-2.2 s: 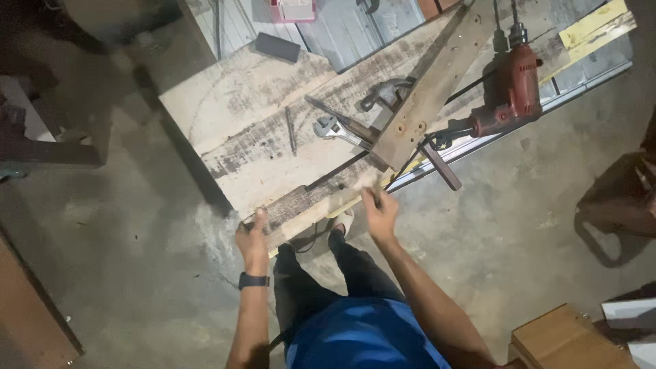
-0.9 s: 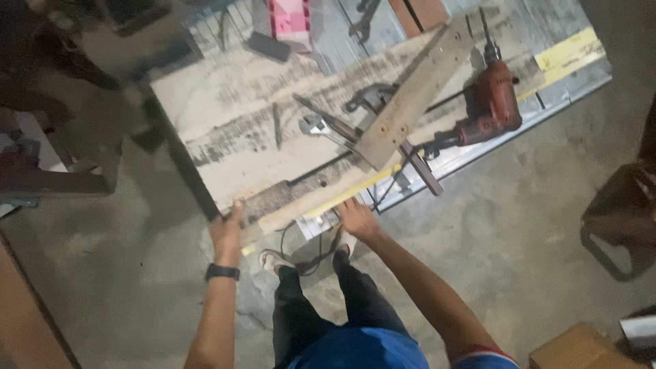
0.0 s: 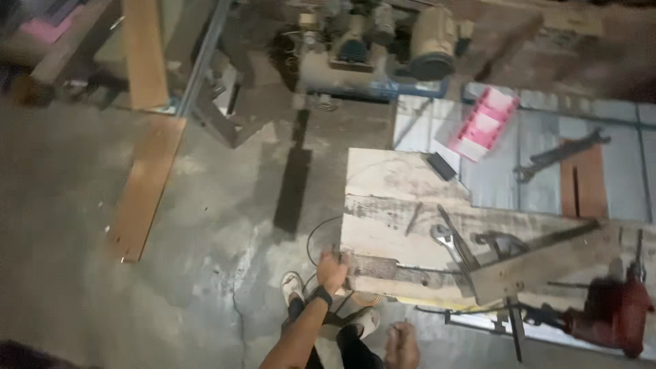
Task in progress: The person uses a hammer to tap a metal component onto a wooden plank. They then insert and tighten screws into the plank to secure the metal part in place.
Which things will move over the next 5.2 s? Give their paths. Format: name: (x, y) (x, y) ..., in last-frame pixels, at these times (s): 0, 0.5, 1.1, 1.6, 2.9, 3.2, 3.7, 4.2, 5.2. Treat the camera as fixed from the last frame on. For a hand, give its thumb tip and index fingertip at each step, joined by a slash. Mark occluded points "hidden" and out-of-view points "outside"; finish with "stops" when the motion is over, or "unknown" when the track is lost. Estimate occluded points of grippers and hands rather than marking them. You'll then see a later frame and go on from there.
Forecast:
wooden plank with bolt holes: (147, 189) (147, 189) (147, 189) (147, 189) (150, 197) (136, 203) (142, 201) (136, 204) (124, 227)
open-end wrench: hidden hidden hidden hidden (108, 234) (96, 245) (109, 240) (100, 241) (91, 251)
left hand: (348, 252)/(330, 244) (270, 306)/(274, 312) (123, 325)/(137, 344) (65, 341)/(47, 358) (121, 252)/(120, 250) (113, 263)/(109, 259) (125, 260)/(120, 253) (108, 254)/(113, 250) (99, 264)/(102, 266)
right hand: (393, 329)/(394, 326) (249, 318)/(257, 325) (82, 315)/(88, 320) (85, 272)/(85, 267) (113, 244)/(113, 240) (115, 245)/(114, 241) (116, 246)/(118, 246) stops

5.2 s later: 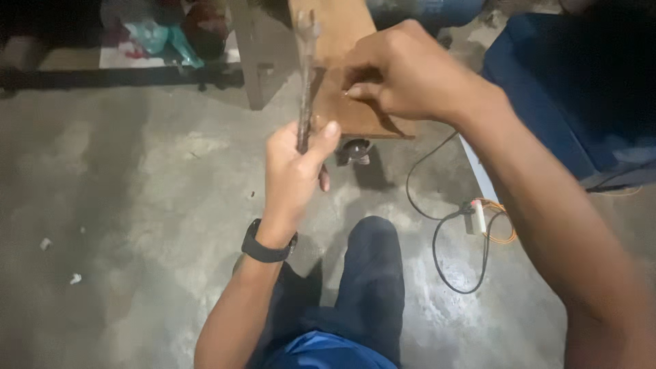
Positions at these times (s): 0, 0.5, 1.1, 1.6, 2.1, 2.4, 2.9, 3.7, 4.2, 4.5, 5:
wooden plank with bolt holes: (343, 46) (321, 33) (317, 26) (321, 14) (322, 1) outside outside (340, 1) (340, 1) (340, 1) (335, 5)
open-end wrench: (305, 90) (307, 101) (299, 115) (298, 102) (293, 86) (293, 80) (289, 73) (225, 163) (281, 188) (241, 172) (293, 111)
silver hex bolt: (346, 93) (342, 98) (319, 107) (329, 96) hidden hidden hidden (336, 72) stops
left hand: (336, 125)/(322, 149) (337, 141)/(335, 152) (350, 154)/(335, 144) (354, 140)/(336, 131) (346, 130)/(330, 126) (344, 128)/(327, 122) (348, 111)/(332, 105) (256, 167)/(280, 157) (289, 194)/(321, 179) (281, 186)/(298, 168) (340, 124)/(330, 109)
right hand: (354, 91)/(354, 87) (351, 96)/(352, 98) (323, 106)/(360, 105) (338, 105)/(357, 105) (326, 81)/(332, 76) (326, 78)/(348, 73) (318, 70)/(332, 68) (330, 224)/(313, 194) (352, 218)/(348, 228) (405, 178)/(379, 153) (385, 65)/(377, 53)

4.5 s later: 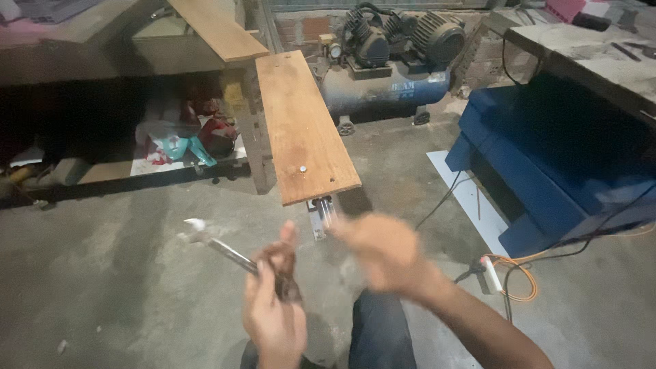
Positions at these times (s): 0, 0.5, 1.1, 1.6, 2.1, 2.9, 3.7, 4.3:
wooden plank with bolt holes: (301, 125) (300, 124) (299, 123) (299, 123) (300, 124) (306, 139) (309, 153) (311, 158)
open-end wrench: (234, 254) (279, 199) (268, 179) (276, 182) (278, 188) (278, 189) (289, 186) (296, 187)
silver hex bolt: hidden (338, 155) (334, 172) (333, 177) hidden hidden (332, 179) hidden
left hand: (266, 263)/(279, 246) (317, 205)/(310, 193) (329, 193)/(311, 184) (326, 202)/(313, 181) (324, 200)/(313, 185) (318, 198)/(305, 185) (319, 199)/(309, 182) (318, 206)/(302, 189)
right hand: (359, 245)/(334, 229) (340, 160)/(333, 153) (338, 166)/(332, 161) (338, 174)/(335, 173) (335, 175)/(342, 171) (344, 173)/(340, 176) (335, 169)/(346, 176) (331, 171)/(353, 184)

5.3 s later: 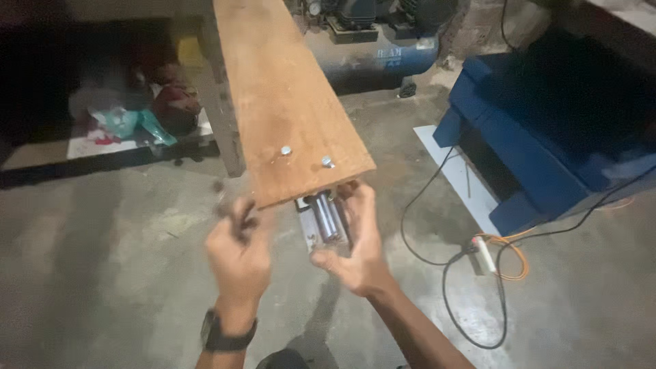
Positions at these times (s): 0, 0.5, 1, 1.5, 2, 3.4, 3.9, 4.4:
wooden plank with bolt holes: (287, 97) (287, 97) (287, 97) (299, 86) (295, 93) (287, 97) (289, 109) (292, 109)
right hand: (311, 257)/(339, 180) (318, 240)/(335, 183) (311, 249)/(323, 192) (348, 249)/(333, 169) (349, 220)/(331, 167) (332, 218)/(332, 178) (333, 218)/(333, 171) (372, 170)/(356, 148)

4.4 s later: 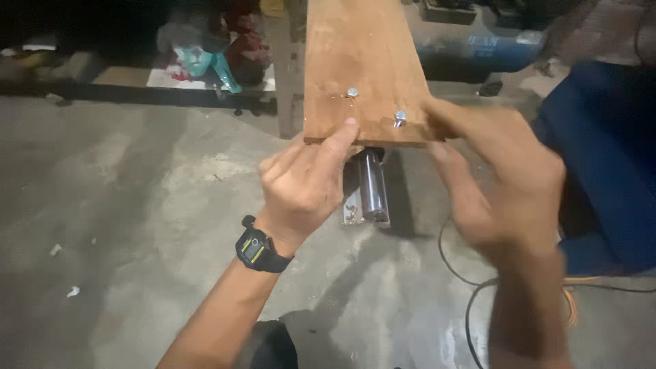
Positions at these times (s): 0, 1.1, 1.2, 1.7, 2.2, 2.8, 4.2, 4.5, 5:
wooden plank with bolt holes: (364, 64) (354, 31) (351, 29) (355, 23) (357, 29) (359, 59) (359, 32) (358, 40) (359, 42)
silver hex bolt: (400, 118) (381, 99) (388, 95) hidden hidden hidden hidden hidden hidden
left hand: (346, 139)/(350, 126) (345, 137)/(347, 124) (343, 135)/(347, 123) (326, 134)/(349, 121) (334, 128)/(354, 121) (334, 123)/(354, 115) (345, 134)/(305, 82) (364, 141)/(360, 81) (369, 131)/(357, 84)
right hand: (442, 145)/(430, 113) (393, 99)/(399, 97) (398, 97)/(411, 94) (441, 122)/(423, 125) (394, 109)/(413, 118) (427, 110)/(439, 121) (446, 118)/(426, 125) (433, 114)/(436, 123) (399, 108)/(430, 108)

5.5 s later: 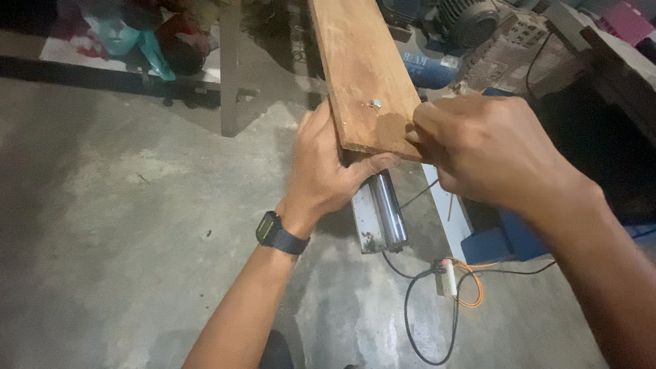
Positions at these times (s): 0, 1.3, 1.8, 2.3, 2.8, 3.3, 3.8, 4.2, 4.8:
wooden plank with bolt holes: (367, 70) (373, 64) (361, 52) (355, 38) (359, 27) (357, 46) (384, 35) (355, 51) (357, 53)
silver hex bolt: (376, 104) (376, 104) (376, 104) (374, 123) stops
left hand: (395, 159)/(374, 104) (367, 107)/(359, 131) (352, 141)/(348, 136) (343, 126)/(340, 123) (342, 118)/(338, 116) (338, 122)/(336, 120) (364, 129)/(360, 124) (336, 72)/(321, 70) (318, 73)/(312, 65)
right hand: (434, 139)/(449, 145) (424, 156)/(420, 149) (425, 119)/(423, 117) (374, 125)/(370, 122) (361, 108)/(354, 92) (423, 78)/(413, 77) (452, 80)/(408, 97) (383, 80)/(368, 96) (409, 73)/(386, 99)

